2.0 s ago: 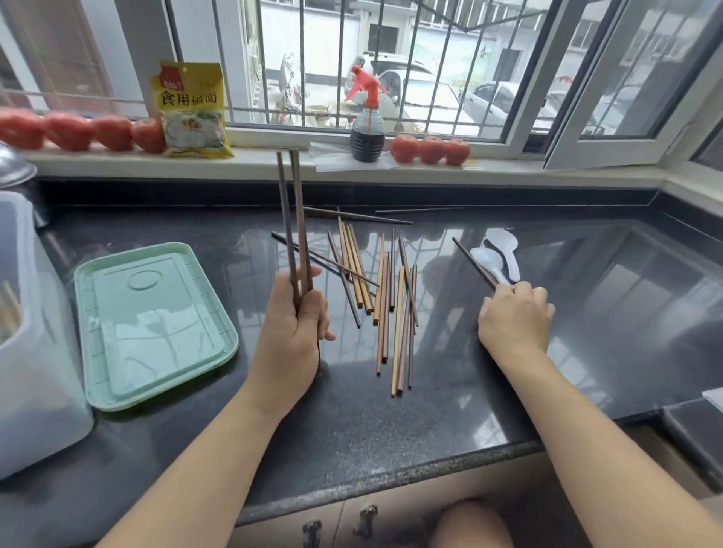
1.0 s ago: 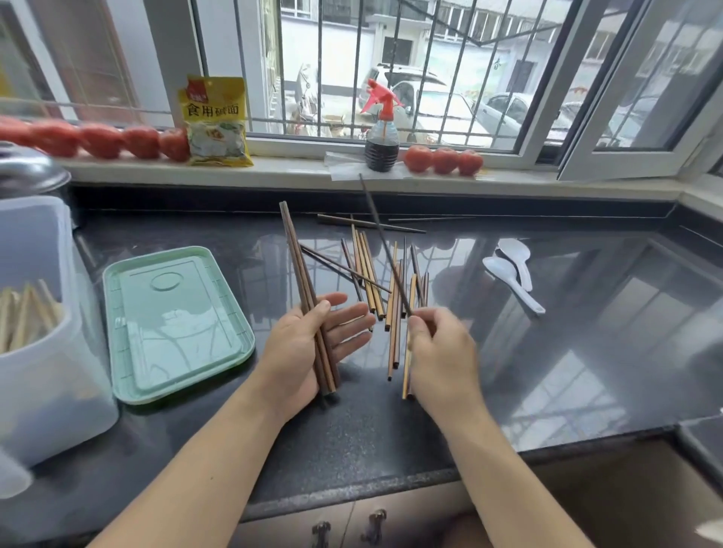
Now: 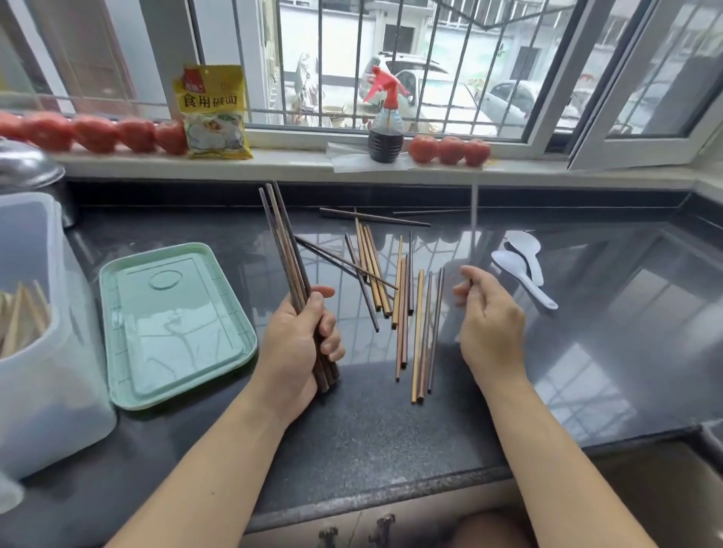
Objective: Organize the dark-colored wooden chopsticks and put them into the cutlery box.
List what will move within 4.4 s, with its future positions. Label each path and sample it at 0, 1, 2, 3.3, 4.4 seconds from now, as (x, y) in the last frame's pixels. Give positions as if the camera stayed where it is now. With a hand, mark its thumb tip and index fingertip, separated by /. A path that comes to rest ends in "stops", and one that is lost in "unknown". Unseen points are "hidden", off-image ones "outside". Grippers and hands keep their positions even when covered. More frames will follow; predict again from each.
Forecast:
bundle of wooden chopsticks: (299, 288) (305, 285) (321, 309) (313, 307) (290, 307)
light wooden chopstick: (418, 337) (415, 336) (418, 247) (321, 304) hidden
dark wooden chopstick: (436, 331) (436, 331) (436, 331) (478, 325) (297, 296)
left hand: (317, 295)/(331, 290) (326, 295)/(335, 288) (341, 307)/(355, 302) (331, 300)/(335, 304) (307, 290)/(309, 297)
right hand: (477, 288)/(461, 270) (415, 314)/(424, 324) (421, 234)/(420, 255) (464, 283)/(470, 292) (436, 335)/(434, 318)

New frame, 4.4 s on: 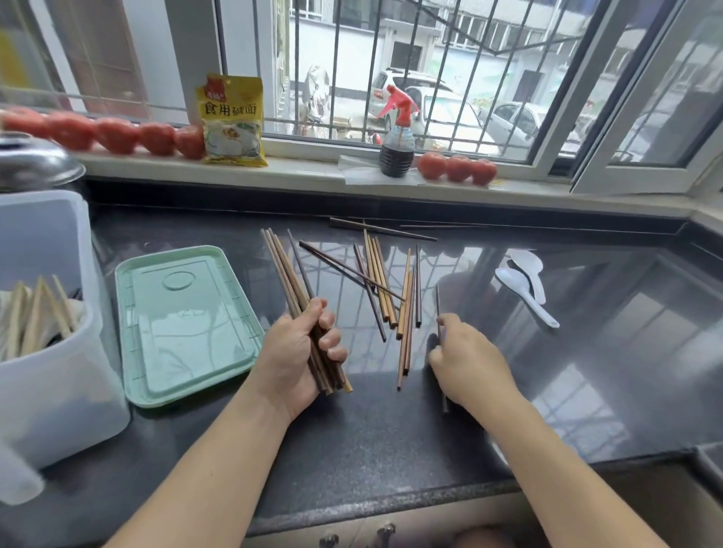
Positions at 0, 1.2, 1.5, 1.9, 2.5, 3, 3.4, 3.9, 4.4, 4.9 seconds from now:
bundle of wooden chopsticks: (304, 313) (313, 310) (316, 300) (279, 253) (262, 270) (289, 226) (290, 234) (310, 224) stops
pair of dark wooden chopsticks: (418, 287) (458, 311) (474, 298) (386, 220) (277, 258) hidden hidden hidden hidden hidden
brown wooden chopstick: (373, 228) (373, 228) (373, 228) (373, 228) (373, 228) (373, 228) (373, 228) (375, 230) (421, 227) (415, 227)
left hand: (321, 298)/(323, 304) (331, 299)/(333, 303) (333, 295)/(341, 295) (303, 282)/(309, 285) (290, 290)/(298, 280) (308, 248)/(311, 255) (308, 254)/(308, 266) (320, 240)/(325, 249) stops
right hand: (442, 347)/(440, 331) (461, 324)/(462, 310) (472, 296)/(481, 290) (351, 274)/(342, 283) (303, 316)/(302, 278) (344, 302)/(356, 252) (389, 248)/(373, 240) (390, 235)/(380, 230) (423, 233)/(421, 229) (420, 236)/(415, 230)

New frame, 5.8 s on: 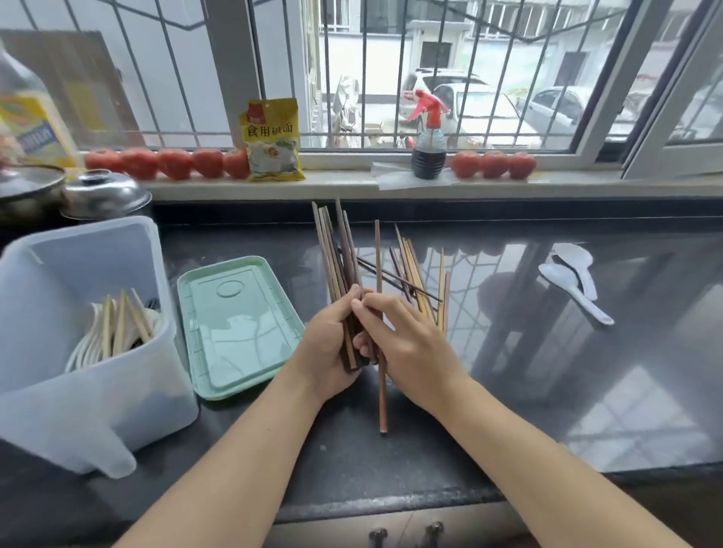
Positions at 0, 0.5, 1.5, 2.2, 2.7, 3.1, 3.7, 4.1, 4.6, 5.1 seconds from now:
bundle of wooden chopsticks: (341, 287) (375, 301) (332, 260) (324, 268) (337, 289) (344, 286) (348, 260) (329, 261) (328, 261) (323, 264)
brown wooden chopstick: (381, 325) (431, 288) hidden hidden hidden hidden hidden hidden hidden hidden
pair of dark brown chopsticks: (395, 279) (395, 279) (376, 276) (383, 261) (398, 251) (376, 287) hidden hidden hidden hidden
bunch of light wooden chopsticks: (415, 279) (415, 279) (415, 279) (415, 279) (415, 279) (415, 279) (415, 279) (404, 268) (399, 269) (381, 279)
dark wooden chopstick: (400, 278) (400, 278) (400, 278) (400, 278) hidden hidden hidden hidden hidden (413, 304)
left hand: (362, 285)/(382, 297) (400, 327)/(399, 320) (352, 283)/(348, 290) (352, 283)/(349, 285) (362, 297)/(368, 299) (371, 289)/(385, 298) (362, 288)/(361, 285) (350, 284)/(347, 282) stops
right hand: (372, 325)/(361, 298) (438, 289)/(431, 258) (377, 263)/(377, 261) (373, 253)/(381, 258) (392, 245)/(384, 237) (379, 280)/(367, 271) (428, 276)/(430, 278) (411, 277)/(416, 272) (409, 278)/(408, 278) (396, 300)/(401, 285)

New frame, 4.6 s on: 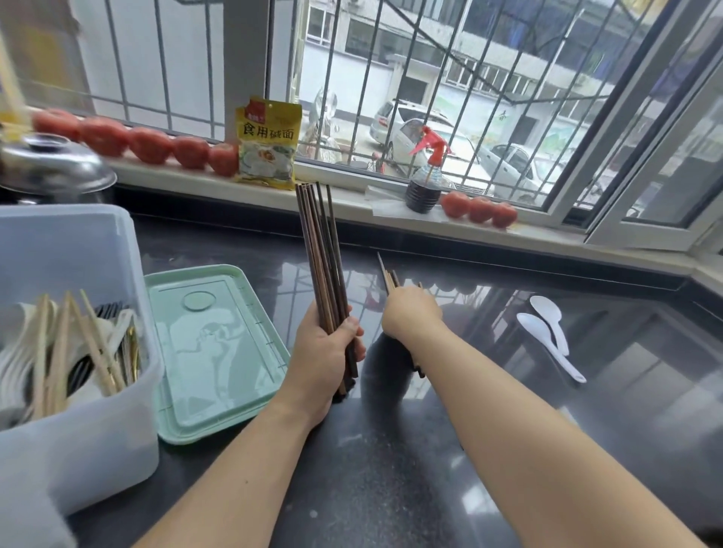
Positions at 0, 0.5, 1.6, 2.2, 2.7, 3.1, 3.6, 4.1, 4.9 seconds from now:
bundle of wooden chopsticks: (330, 289) (325, 291) (311, 290) (284, 276) (283, 281) (280, 285) (288, 283) (329, 310) (345, 354)
bunch of light wooden chopsticks: (399, 305) (381, 313) (341, 283) (318, 293) (305, 296) (295, 296) (309, 300) (353, 335) (359, 369)
dark wooden chopstick: hidden (410, 345) (360, 320) (360, 320) (360, 320) (360, 320) (448, 313) (443, 339) (379, 369)
light wooden chopstick: (438, 351) (438, 351) (438, 351) (437, 330) (434, 290) (374, 249) (426, 262) (432, 313) (390, 381)
reddish-brown wooden chopstick: (454, 393) (454, 393) (454, 393) (454, 393) (454, 393) (454, 393) (454, 393) (450, 345) (385, 367)
left hand: (351, 315)/(350, 313) (350, 317)/(348, 314) (335, 307)/(345, 304) (316, 294)/(312, 295) (312, 293)/(309, 296) (306, 293)/(302, 295) (317, 293)/(313, 295) (356, 322)/(353, 324) (364, 336)/(386, 341)
right hand: (403, 314)/(399, 312) (388, 336)/(391, 318) (350, 333)/(347, 301) (445, 343)/(438, 333) (429, 297)/(421, 296) (366, 250)/(374, 251) (417, 271)/(416, 270) (419, 316)/(425, 316) (363, 370)/(359, 351)

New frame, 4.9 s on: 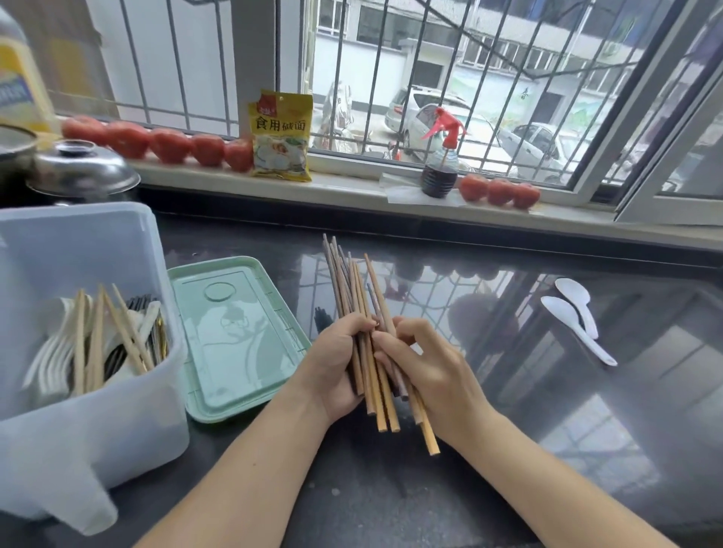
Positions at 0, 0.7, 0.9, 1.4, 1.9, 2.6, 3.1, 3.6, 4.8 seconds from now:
bundle of wooden chopsticks: (361, 339) (408, 214) (408, 304) (422, 294) outside outside outside outside outside
left hand: (380, 321)/(402, 325) (417, 266)/(418, 261) (418, 340)/(407, 344) (411, 362)/(414, 366) (144, 222)/(127, 191) outside outside outside outside
right hand: (380, 354)/(375, 336) (472, 342)/(462, 291) (469, 330)/(461, 305) (389, 283)/(402, 295) outside outside (35, 227)/(49, 203) (71, 315)/(81, 308) (80, 319)/(77, 331)

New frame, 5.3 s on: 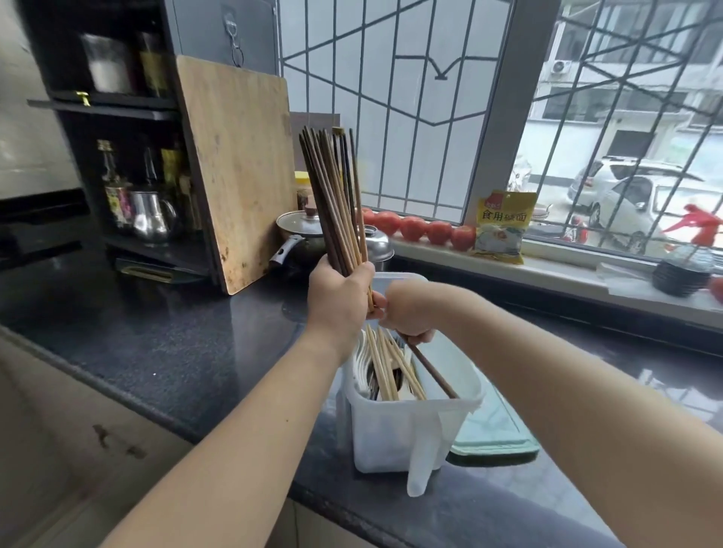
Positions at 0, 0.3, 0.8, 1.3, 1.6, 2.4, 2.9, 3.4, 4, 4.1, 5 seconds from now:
bundle of wooden chopsticks: (342, 226) (342, 227) (357, 227) (348, 226) (349, 226) (354, 225) (348, 226) (346, 227) (391, 221) (386, 221) (344, 226)
brown wooden chopstick: (416, 353) (393, 364) (393, 364) (393, 364) (393, 364) (393, 364) hidden hidden hidden hidden hidden
brown wooden chopstick: hidden hidden (441, 202) (395, 362) (395, 362) (400, 366) hidden hidden hidden hidden hidden
dark wooden chopstick: hidden hidden (383, 206) (388, 211) (390, 214) (493, 178) (403, 368) (403, 369) hidden hidden hidden
brown wooden chopstick: hidden hidden hidden hidden hidden hidden hidden hidden (416, 206) (413, 205) (394, 365)
left hand: (365, 263)/(364, 258) (365, 265)/(364, 263) (381, 264)/(375, 262) (373, 262)/(367, 259) (372, 262)/(367, 258) (374, 268)/(372, 269) (370, 267)/(370, 269) (369, 266)/(369, 267) (397, 270)/(401, 268) (396, 267)/(399, 266) (368, 266)/(368, 270)
right hand: (395, 318)/(400, 329) (379, 316)/(397, 329) (429, 211)/(416, 223) (400, 364)/(410, 373) (429, 371)/(429, 380) (471, 188)/(459, 210) (418, 360)/(420, 368) (389, 362)/(404, 363) (405, 237)/(393, 251) (402, 239)/(395, 251) (398, 346)/(403, 353)

